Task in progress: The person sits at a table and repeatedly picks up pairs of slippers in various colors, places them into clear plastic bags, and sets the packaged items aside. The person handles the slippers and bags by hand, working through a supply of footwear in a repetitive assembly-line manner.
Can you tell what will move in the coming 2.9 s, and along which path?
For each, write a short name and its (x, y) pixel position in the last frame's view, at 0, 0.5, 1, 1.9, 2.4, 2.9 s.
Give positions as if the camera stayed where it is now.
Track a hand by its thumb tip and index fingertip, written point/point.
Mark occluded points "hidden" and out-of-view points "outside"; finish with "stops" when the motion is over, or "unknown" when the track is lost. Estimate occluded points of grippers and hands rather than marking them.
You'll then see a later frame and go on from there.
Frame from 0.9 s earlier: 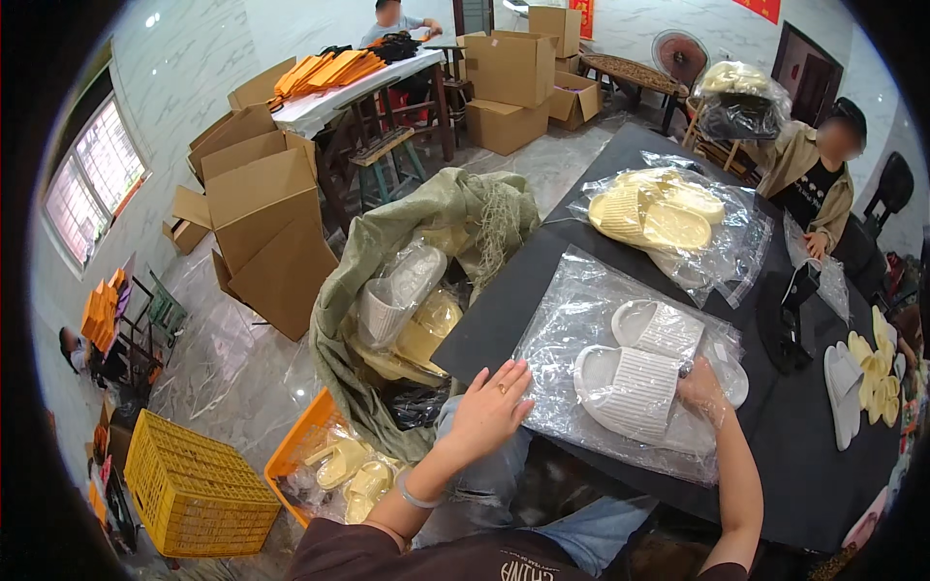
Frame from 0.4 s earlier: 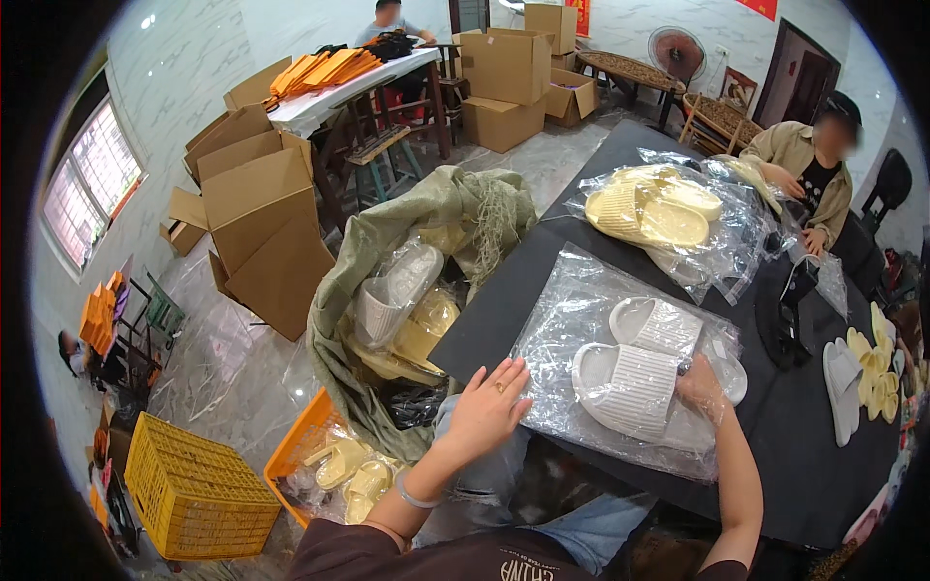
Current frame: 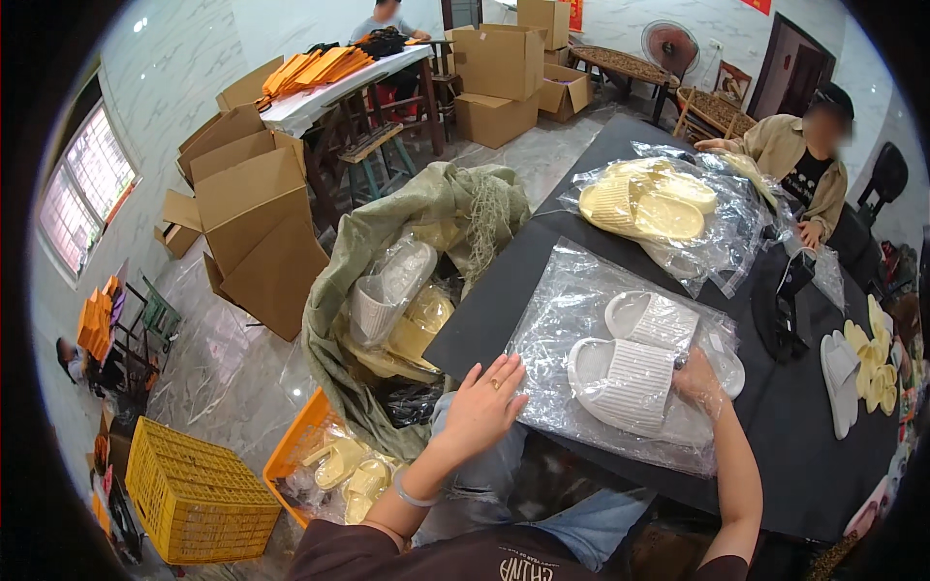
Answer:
pair of white slippers: (648, 362) (647, 365) (628, 365) (642, 370) (617, 356) (771, 376)
left hand: (524, 400)/(521, 368) (517, 400)/(518, 371) (499, 387)/(504, 361) (520, 351)/(537, 322) (524, 354)/(540, 316) (529, 357)/(542, 318)
right hand: (657, 366)/(668, 339) (659, 377)/(667, 363) (635, 365)/(639, 346) (656, 378)/(663, 363) (630, 356)/(628, 336) (773, 379)/(775, 357)

